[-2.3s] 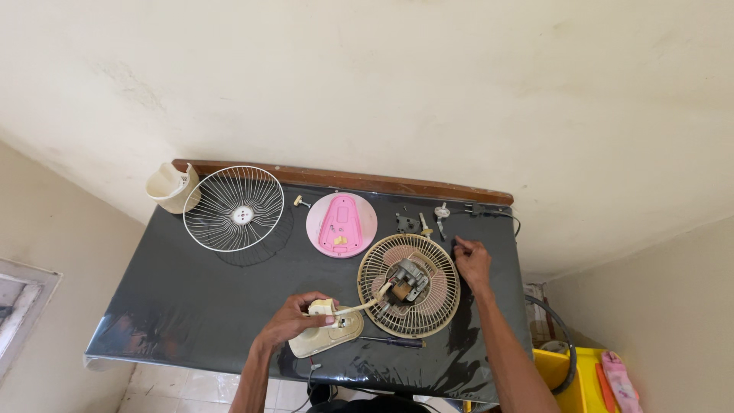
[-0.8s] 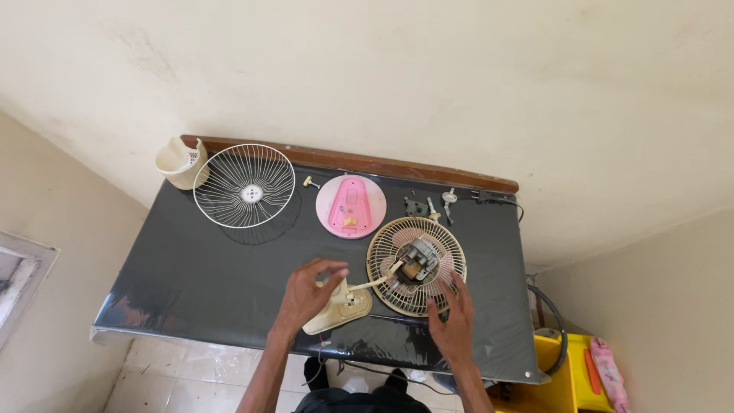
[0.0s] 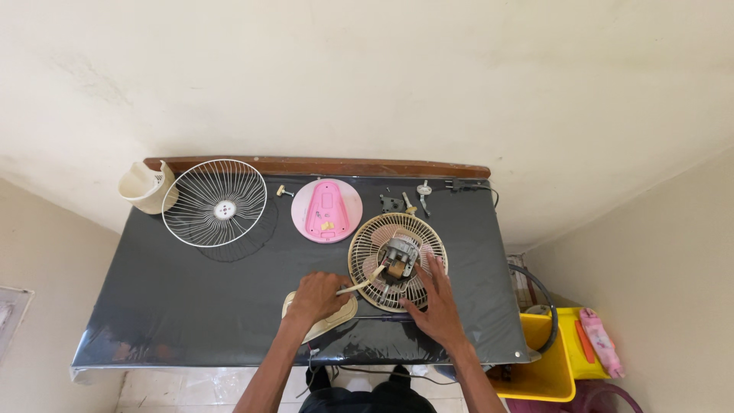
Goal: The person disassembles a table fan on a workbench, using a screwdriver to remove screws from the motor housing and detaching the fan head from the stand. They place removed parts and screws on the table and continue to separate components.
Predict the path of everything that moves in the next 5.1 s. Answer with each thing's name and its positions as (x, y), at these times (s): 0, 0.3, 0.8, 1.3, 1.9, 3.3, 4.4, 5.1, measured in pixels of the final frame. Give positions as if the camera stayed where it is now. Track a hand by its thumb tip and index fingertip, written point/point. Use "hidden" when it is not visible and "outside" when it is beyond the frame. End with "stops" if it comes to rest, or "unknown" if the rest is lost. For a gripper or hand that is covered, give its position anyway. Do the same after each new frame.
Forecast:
cream plastic fan stand: (320, 318) (322, 316) (320, 320) (319, 315) (314, 308) (294, 320) (315, 307) (316, 314)
cream plastic neck joint: hidden hidden hidden (320, 289) (320, 289) (337, 271) (344, 277) (344, 277)
dark-handled screwdriver: (388, 319) (388, 319) (388, 319) (388, 319) (371, 314) (342, 287) (376, 305) (402, 332)
left hand: (349, 296)/(350, 287) (352, 295)/(349, 286) (351, 296)/(347, 289) (308, 278)/(303, 273) (306, 334)/(289, 291) (285, 325)/(277, 303) (302, 323)/(286, 289) (296, 330)/(287, 301)
right hand: (402, 300)/(417, 262) (393, 298)/(397, 299) (383, 298)/(382, 304) (397, 313)/(400, 308) (393, 320)/(394, 310) (345, 290)/(343, 270) (389, 299)/(382, 280) (411, 332)/(409, 319)

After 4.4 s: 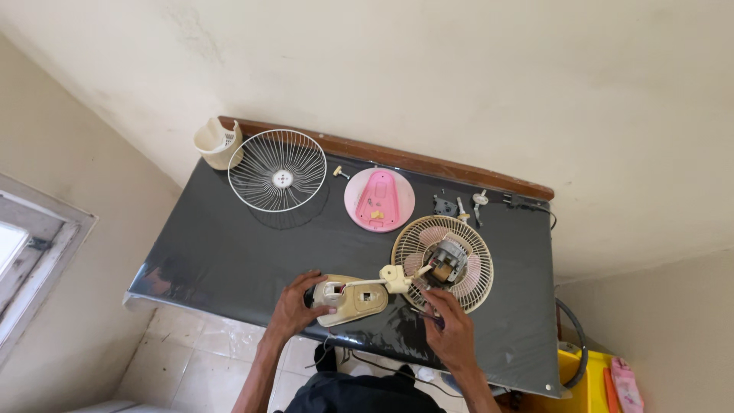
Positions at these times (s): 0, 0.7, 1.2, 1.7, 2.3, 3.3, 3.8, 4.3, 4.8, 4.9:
cream plastic fan stand: (349, 299) (351, 307) (354, 302) (350, 309) (356, 302) (361, 303) (362, 307) (365, 301) (371, 293) (373, 294)
dark-handled screwdriver: (430, 317) (433, 348) (434, 342) (433, 337) (434, 334) (435, 339) (427, 335) (429, 332) (439, 338) (439, 338)
left hand: (334, 312)/(325, 276) (325, 317)/(322, 287) (326, 308)/(321, 286) (339, 304)/(327, 295) (338, 276)/(337, 300) (343, 285)/(335, 295) (343, 285)/(334, 296) (339, 289)/(332, 284) (338, 302)/(337, 279) (340, 303)/(338, 279)
right hand: (426, 310)/(423, 290) (437, 348)/(438, 335) (435, 342)/(437, 331) (434, 339)/(436, 327) (435, 340)/(437, 326) (436, 344)/(435, 331) (426, 342)/(424, 329) (433, 344)/(431, 330) (475, 312)/(490, 305) (479, 301)/(498, 298)

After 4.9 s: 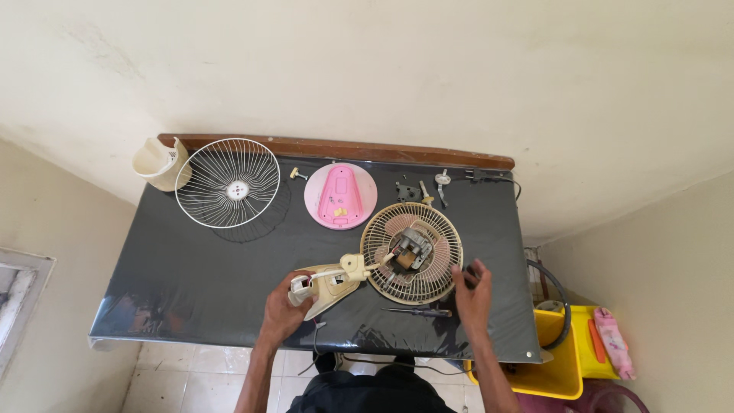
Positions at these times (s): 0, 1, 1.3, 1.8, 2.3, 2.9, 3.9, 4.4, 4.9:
fan head with cream grille, motor and pink blades: (412, 251) (414, 255) (419, 253) (447, 233) (455, 227) (407, 260) (403, 261) (397, 268) (397, 270)
cream plastic fan stand: (322, 289) (350, 345) stops
left hand: (316, 298)/(309, 275) (405, 226)/(370, 216) (409, 239)/(377, 217) (418, 231)/(396, 180) (413, 223)/(403, 156) (342, 224)/(362, 206) (364, 236)/(369, 206) (369, 251)/(373, 213) (373, 255)/(381, 215)
right hand: (454, 269)/(473, 262) (439, 265)/(455, 253) (441, 272)/(469, 253) (457, 277)/(508, 247) (459, 285)/(521, 262) (412, 309)/(420, 315) (391, 281)/(388, 248) (395, 277)/(403, 248) (393, 279)/(405, 254)

